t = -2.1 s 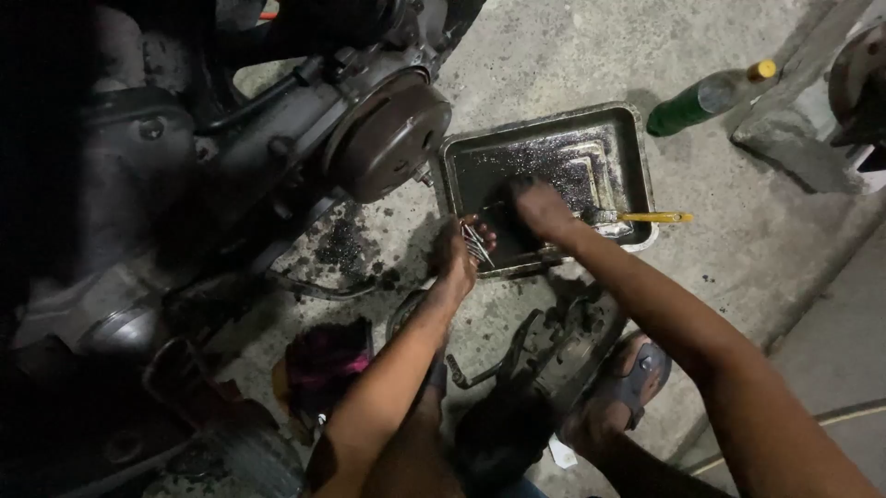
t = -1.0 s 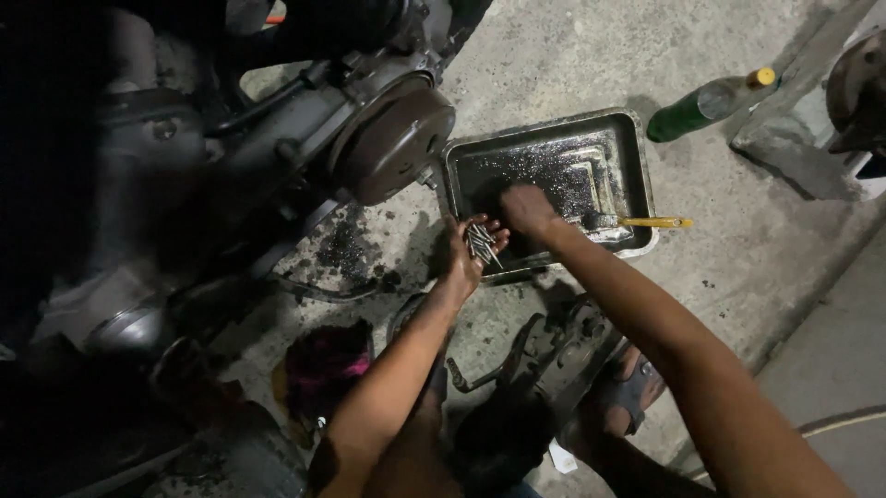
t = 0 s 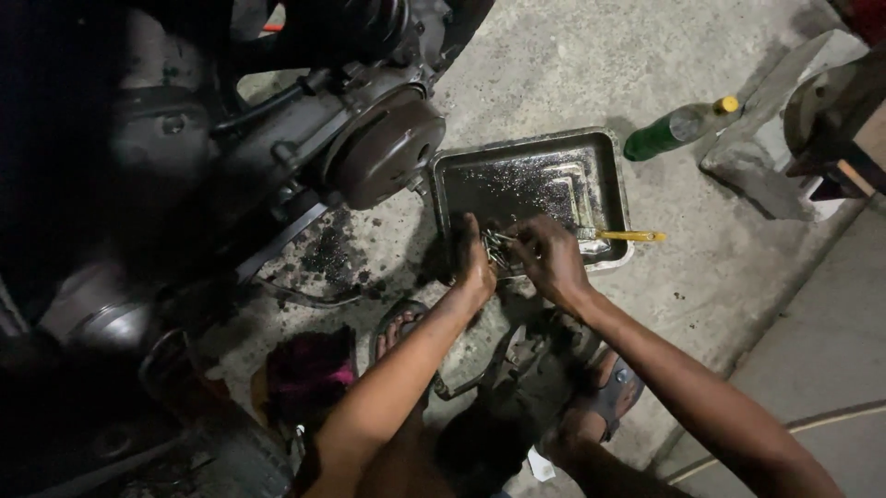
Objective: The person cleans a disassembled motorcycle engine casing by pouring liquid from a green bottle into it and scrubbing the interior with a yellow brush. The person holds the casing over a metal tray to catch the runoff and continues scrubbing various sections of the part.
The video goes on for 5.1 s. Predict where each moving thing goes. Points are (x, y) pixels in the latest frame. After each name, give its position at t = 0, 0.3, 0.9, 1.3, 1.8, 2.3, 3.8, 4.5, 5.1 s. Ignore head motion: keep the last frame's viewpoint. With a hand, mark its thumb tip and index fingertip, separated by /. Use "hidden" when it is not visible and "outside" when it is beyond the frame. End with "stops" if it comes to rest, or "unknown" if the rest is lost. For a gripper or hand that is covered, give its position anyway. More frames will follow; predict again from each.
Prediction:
bunch of metal bolts: (494, 248) (499, 245) (549, 239) (581, 235) (692, 268) (656, 272) hidden hidden (411, 241)
left hand: (470, 214)/(472, 223) (467, 215)/(499, 222) (524, 207)/(544, 201) (495, 191)/(539, 190) (489, 195)/(517, 204) (488, 200)/(514, 210) (390, 216)/(398, 215) (361, 241)/(380, 231) (384, 235)/(376, 225)
right hand: (511, 246)/(510, 236) (537, 225)/(536, 217) (546, 210)/(524, 202) (593, 204)/(577, 212) (709, 246)/(682, 248) (656, 256)/(658, 262) (562, 158)/(562, 163) (396, 223)/(404, 220) (479, 221)/(480, 208)

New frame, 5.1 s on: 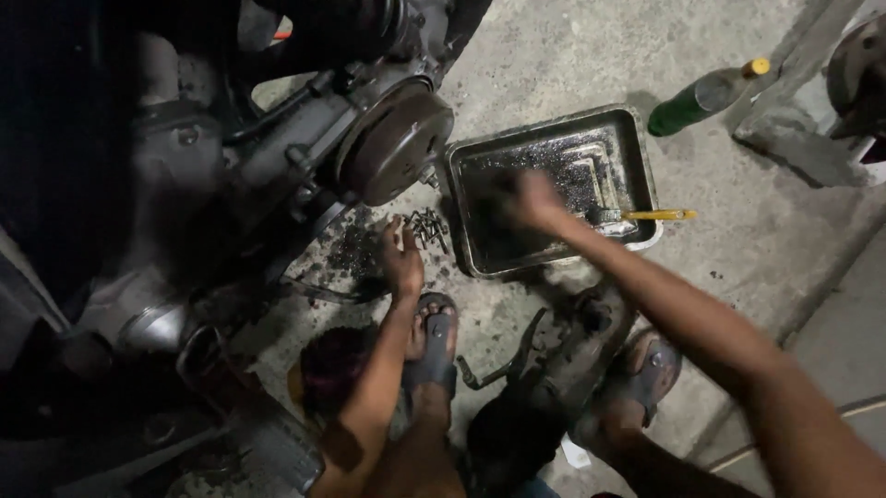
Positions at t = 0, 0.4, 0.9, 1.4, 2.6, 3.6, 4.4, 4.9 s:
grey metal engine casing cover: (551, 380) (551, 380) (553, 375) (549, 373) (523, 288) (501, 261) (490, 270) (525, 262)
rectangular metal tray: (552, 191) (552, 191) (552, 191) (552, 191) (575, 183) (600, 255) (594, 266) (609, 262)
yellow-handled brush: (645, 214) (645, 214) (645, 214) (645, 214) (645, 214) (645, 214) (546, 157) (694, 208)
left hand: (402, 224)/(394, 215) (527, 347)/(501, 311) (545, 402)/(511, 347) (540, 366)/(525, 342) (483, 327)/(473, 299) (462, 284)/(440, 250) (458, 290)/(435, 250) (499, 273)/(465, 233)
right hand: (494, 204)/(496, 191) (616, 338)/(618, 331) (603, 367)/(584, 367) (605, 390)/(596, 372) (607, 229)/(616, 249) (624, 180)/(627, 161) (546, 172)/(553, 156) (671, 215)/(682, 228)

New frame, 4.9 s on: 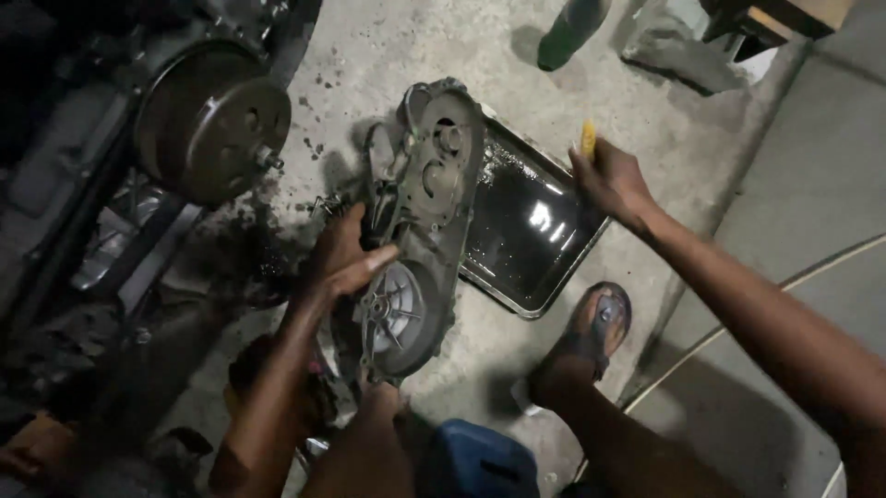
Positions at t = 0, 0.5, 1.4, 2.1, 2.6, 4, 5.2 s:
grey metal engine casing cover: (421, 232) (434, 226) (447, 206) (451, 214) (448, 213) (441, 220) (445, 213)
yellow-handled brush: (588, 142) (613, 227) (616, 191) (628, 212) (632, 182) stops
green plastic bottle with yellow cap: (573, 28) (573, 28) (573, 28) (573, 28) (573, 28) (576, 28) outside
left hand: (400, 249)/(363, 213) (420, 232)/(386, 203) (439, 239)/(396, 184) (438, 247)/(401, 192) (434, 247)/(395, 187) (435, 250)/(390, 191) (436, 258)/(394, 196)
right hand: (566, 154)/(582, 165) (590, 237)/(604, 247) (601, 192)/(596, 193) (613, 214)/(602, 215) (600, 182)/(594, 192) (548, 41)/(581, 31) (542, 38)/(575, 7)

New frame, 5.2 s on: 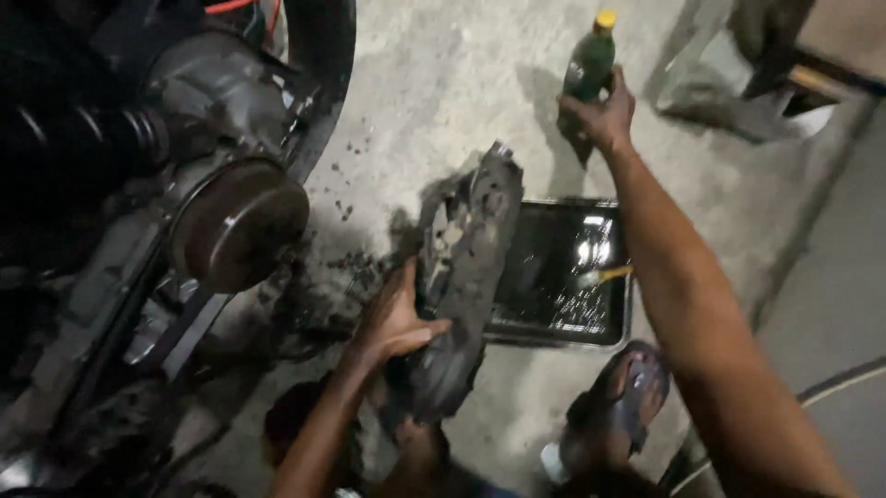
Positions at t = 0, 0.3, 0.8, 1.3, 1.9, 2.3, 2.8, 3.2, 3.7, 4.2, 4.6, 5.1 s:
green plastic bottle with yellow cap: (588, 72) (585, 131) (558, 250) (529, 288) (511, 377) (538, 307) (552, 283) (547, 279) (529, 264) (541, 243) (534, 274) (534, 326)
right hand: (560, 106)/(592, 76) (575, 190)/(605, 149) (592, 271)/(597, 257) (582, 306)/(591, 309) (548, 387)/(561, 391) (581, 326)/(592, 330) (598, 291)/(609, 299) (592, 292)/(602, 299) (570, 279)/(580, 288) (582, 262)/(589, 259) (573, 302)/(579, 287) (563, 340)/(569, 324)

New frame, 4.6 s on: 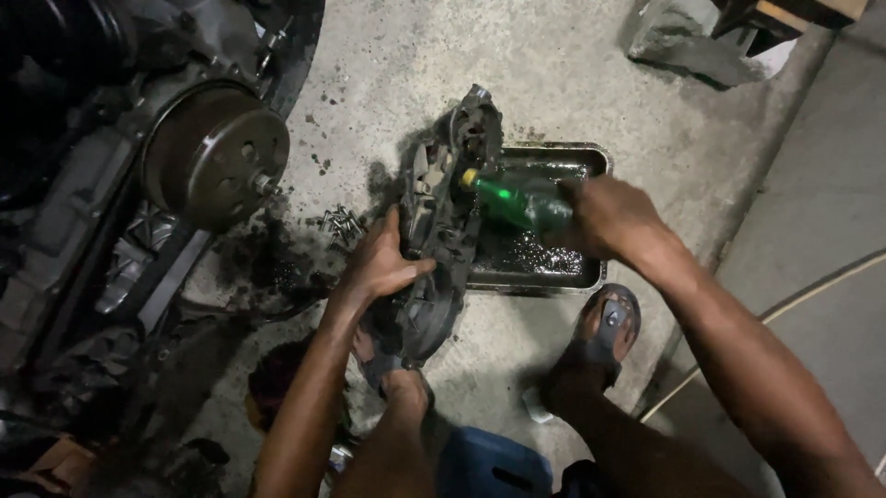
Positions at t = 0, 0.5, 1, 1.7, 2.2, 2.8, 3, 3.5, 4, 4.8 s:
green plastic bottle with yellow cap: (525, 202) (524, 258) (518, 253) (542, 211) (550, 165) (532, 166) (535, 171) (518, 243) (484, 316) (512, 276)
left hand: (435, 263)/(394, 208) (439, 263)/(397, 208) (438, 264)/(397, 208) (439, 267)/(396, 209) (438, 265)/(396, 209) (439, 265)/(396, 208) (439, 266)/(397, 210) (441, 264)/(399, 210) (451, 237)/(402, 210) (433, 223)/(404, 214)
right hand: (562, 232)/(567, 221) (551, 274)/(556, 260) (561, 248)/(566, 251) (572, 239)/(581, 227) (538, 202)/(581, 187) (536, 209)/(571, 194) (531, 215)/(566, 200) (531, 281)/(557, 245) (495, 350)/(520, 316) (518, 315)/(543, 280)

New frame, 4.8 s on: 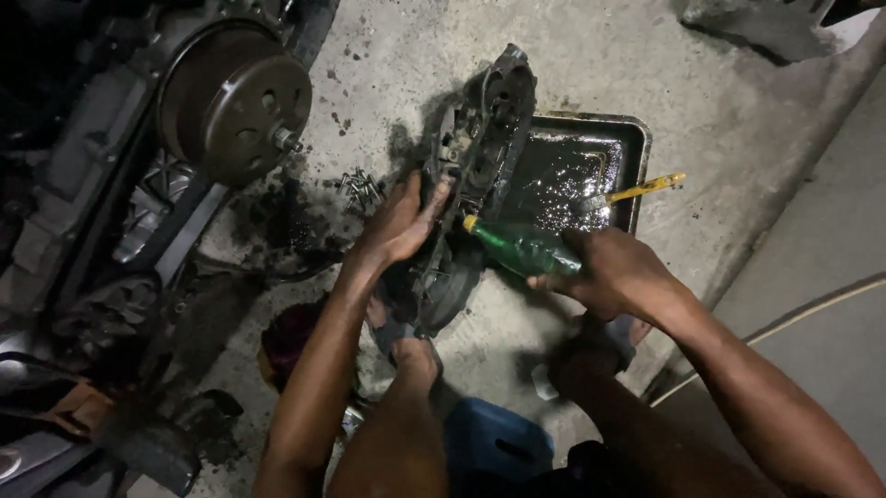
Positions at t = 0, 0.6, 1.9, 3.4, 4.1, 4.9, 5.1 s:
grey metal engine casing cover: (464, 191) (462, 195) (459, 199) (460, 203) (460, 205) (452, 207) (454, 218)
green plastic bottle with yellow cap: (529, 252) (537, 255) (565, 169) (725, 171) (745, 164) (731, 173) (726, 174)
left hand: (449, 191)/(419, 180) (445, 187)/(419, 182) (463, 206)/(415, 181) (460, 224)/(414, 177) (446, 227)/(409, 183) (433, 224)/(407, 185) (426, 232)/(405, 197)
right hand: (532, 293)/(561, 258) (538, 295)/(569, 264) (559, 198)/(577, 172) (649, 199)/(702, 178) (689, 157)/(733, 162) (676, 177)/(723, 168) (703, 214)/(737, 209)

